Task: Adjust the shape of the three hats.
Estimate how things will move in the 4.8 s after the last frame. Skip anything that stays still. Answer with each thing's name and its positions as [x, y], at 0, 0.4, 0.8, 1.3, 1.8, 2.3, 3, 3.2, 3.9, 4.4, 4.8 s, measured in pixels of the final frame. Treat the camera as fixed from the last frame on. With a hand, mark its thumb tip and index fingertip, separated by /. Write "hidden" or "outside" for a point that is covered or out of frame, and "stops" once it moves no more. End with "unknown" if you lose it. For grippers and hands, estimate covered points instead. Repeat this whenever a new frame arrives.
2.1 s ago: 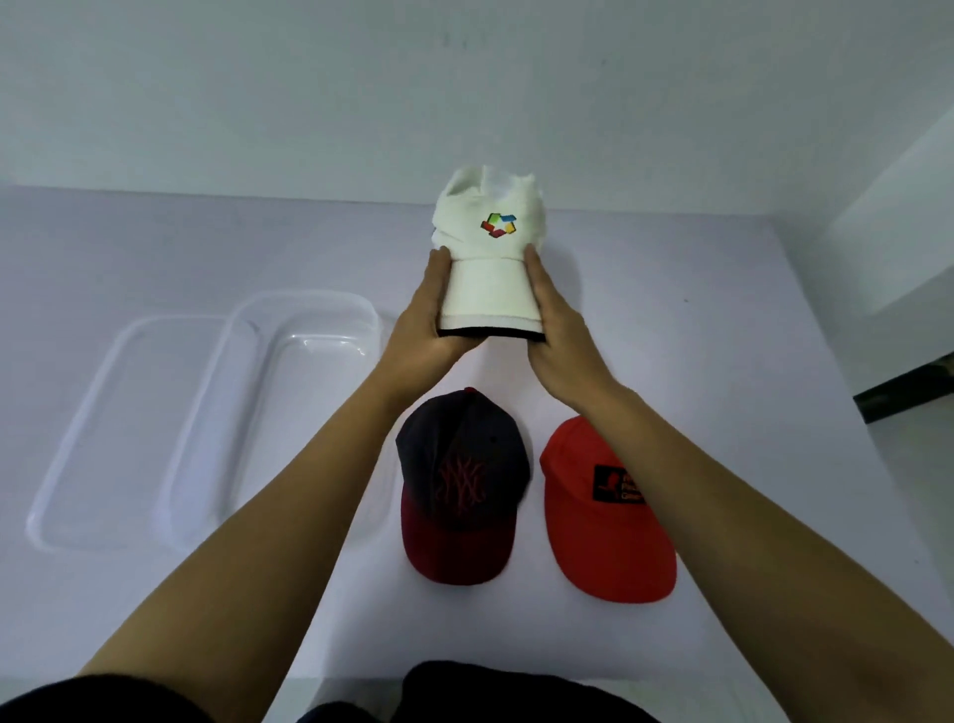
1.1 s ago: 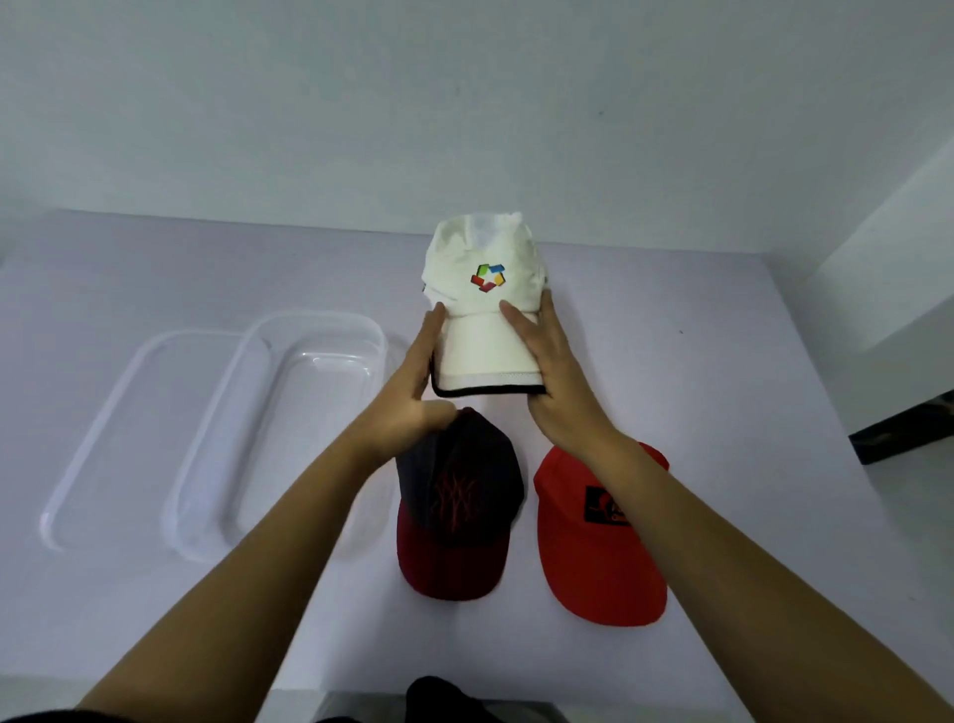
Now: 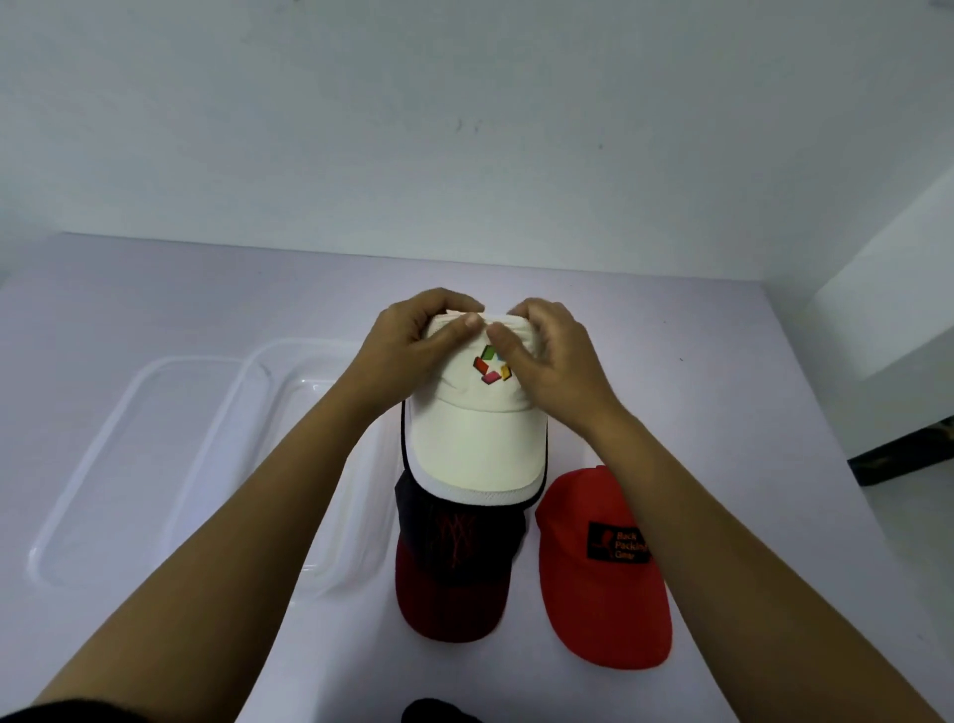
white cap with colorful logo: [475, 402] [459, 389] [479, 386] [488, 365] [491, 360] [484, 383] [484, 392] [482, 393] [483, 393] [479, 383] [479, 383]
navy cap with maroon brim: [456, 558] [456, 558] [456, 558] [456, 558] [456, 558] [456, 558] [456, 558] [456, 558] [456, 558] [456, 558] [463, 531]
left hand: [475, 313]/[482, 322] [438, 289]/[445, 327] [452, 294]/[456, 298] [446, 367]/[477, 362] [476, 374]/[474, 378] [476, 376]/[447, 378] [466, 336]/[475, 334] [468, 332]/[462, 342] [455, 330]/[450, 326] [424, 482]/[400, 446] [465, 564]/[406, 505]
right hand: [487, 328]/[500, 336] [539, 364]/[528, 334] [521, 401]/[491, 373] [522, 378]/[491, 363] [516, 371]/[507, 370] [500, 388]/[511, 398] [498, 345]/[496, 337] [498, 344]/[508, 351] [512, 337]/[512, 330] [486, 498]/[490, 465] [468, 533]/[519, 519]

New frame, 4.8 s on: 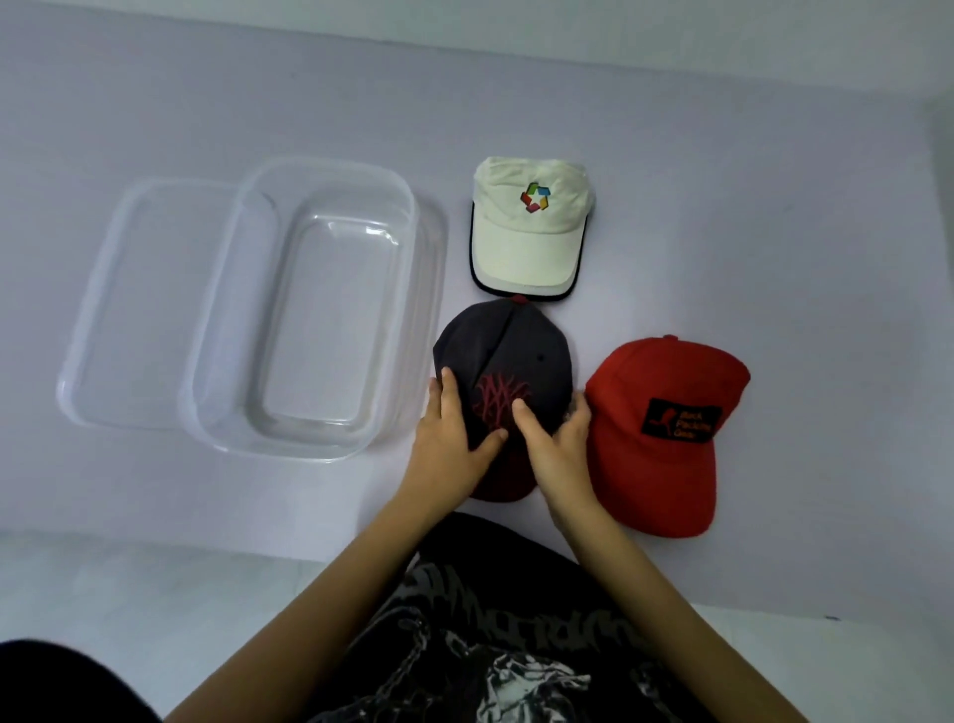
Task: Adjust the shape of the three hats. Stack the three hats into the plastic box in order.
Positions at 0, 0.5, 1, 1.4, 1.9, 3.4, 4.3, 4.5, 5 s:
navy cap with maroon brim: [502, 395] [497, 402] [489, 394] [497, 396] [535, 344] [345, 335] [337, 349] [328, 347] [317, 346]
left hand: [505, 430]/[441, 366] [483, 433]/[440, 362] [454, 419]/[447, 370] [457, 413]/[457, 401] [504, 422]/[523, 376] [288, 346]/[306, 353] [344, 384]/[297, 282] [333, 355]/[285, 260] [560, 371]/[545, 323]
right hand: [511, 401]/[564, 386] [502, 415]/[530, 382] [502, 423]/[505, 387] [526, 406]/[488, 401] [629, 353]/[554, 328] [388, 360]/[402, 353] [380, 355]/[406, 334] [414, 348]/[436, 338] [659, 391]/[671, 367]

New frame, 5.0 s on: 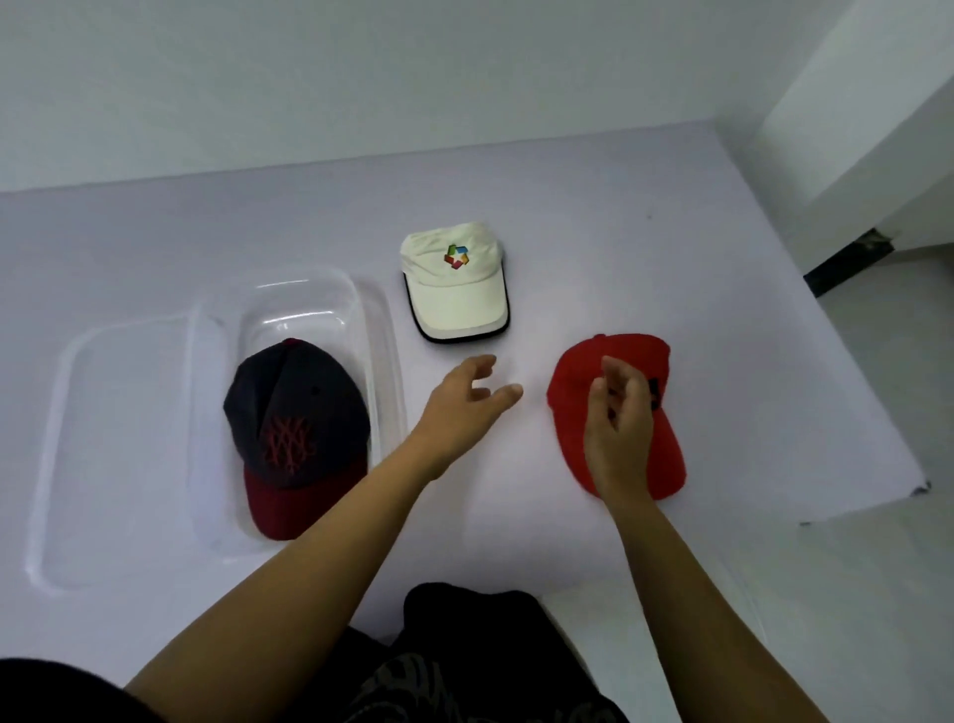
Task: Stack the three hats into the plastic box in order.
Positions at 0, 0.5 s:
left hand: [520, 385]/[495, 353] [602, 403]/[593, 376]
right hand: [600, 378]/[603, 357] [633, 412]/[638, 362]

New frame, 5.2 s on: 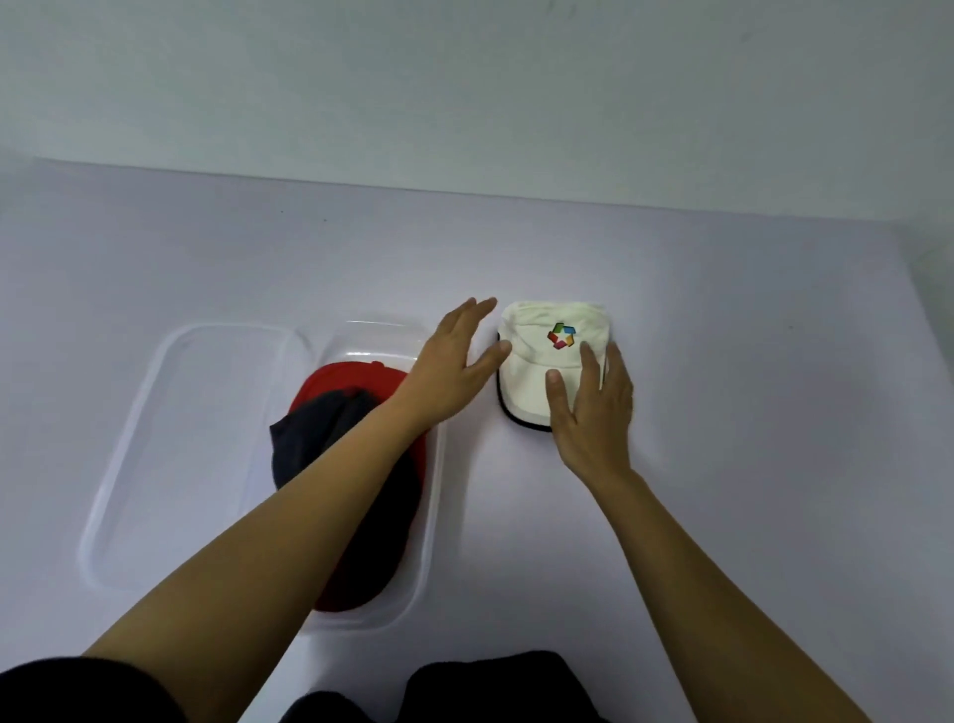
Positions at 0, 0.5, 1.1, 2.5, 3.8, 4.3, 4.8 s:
white cap with colorful logo: [552, 362] [562, 370] [588, 376] [311, 247] [371, 356] [357, 352] [360, 350]
navy cap with maroon brim: [349, 499] [349, 499] [349, 499] [320, 507] [334, 500] stops
red cap with black patch: [350, 380] [350, 380] [350, 380] [310, 398] [334, 384] stops
left hand: [506, 342]/[493, 300] [559, 326]/[541, 327] [575, 307]/[560, 300] [278, 219]/[246, 195] [336, 357]/[332, 341] [329, 363]/[310, 377] [242, 344]/[234, 324]
right hand: [552, 370]/[585, 342] [580, 377]/[623, 350] [617, 367]/[593, 339] [286, 482]/[336, 361] [399, 357]/[416, 336] [374, 364]/[395, 374] [394, 386]/[421, 364]

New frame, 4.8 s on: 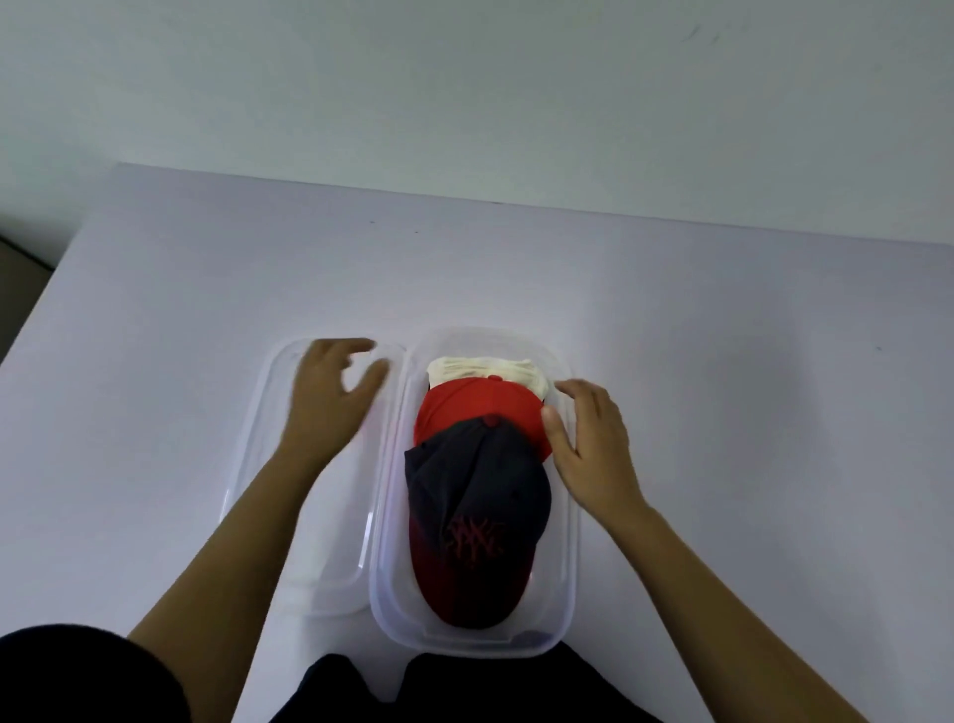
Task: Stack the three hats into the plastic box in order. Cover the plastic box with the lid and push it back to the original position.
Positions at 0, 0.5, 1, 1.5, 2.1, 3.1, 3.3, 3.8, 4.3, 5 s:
white cap with colorful logo: [486, 368] [486, 368] [486, 368] [486, 368] [486, 368] [486, 368] [486, 368] [486, 368] [539, 282] [593, 198]
navy cap with maroon brim: [475, 519] [475, 519] [475, 519] [475, 519] [475, 519] [475, 519] [475, 519] [475, 519] [530, 434] [588, 303]
red cap with black patch: [481, 401] [481, 401] [481, 401] [481, 401] [481, 401] [481, 401] [481, 401] [481, 401] [543, 316] [603, 214]
clear plastic box: [475, 492] [475, 492] [475, 492] [475, 492] [475, 492] [475, 492] [475, 492] [475, 492] [531, 403] [583, 294]
clear plastic lid: [320, 477] [315, 479] [170, 415] [483, 488] [478, 492] [481, 483] [480, 483] [481, 492] [536, 403] [593, 284]
left hand: [384, 362]/[369, 341] [272, 467]/[221, 476] [134, 403]/[53, 340] [411, 458]/[373, 405] [425, 458]/[394, 411] [426, 452]/[400, 406] [426, 455]/[401, 407] [413, 553]/[364, 492] [468, 514]/[464, 484] [545, 348]/[534, 345]
right hand: [544, 408]/[554, 384] [563, 515]/[566, 483] [554, 504]/[582, 457] [573, 465]/[600, 425] [550, 472]/[582, 442] [548, 467]/[583, 425] [546, 468]/[580, 425] [556, 555]/[598, 518] [583, 509]/[593, 484] [638, 349]/[640, 346]

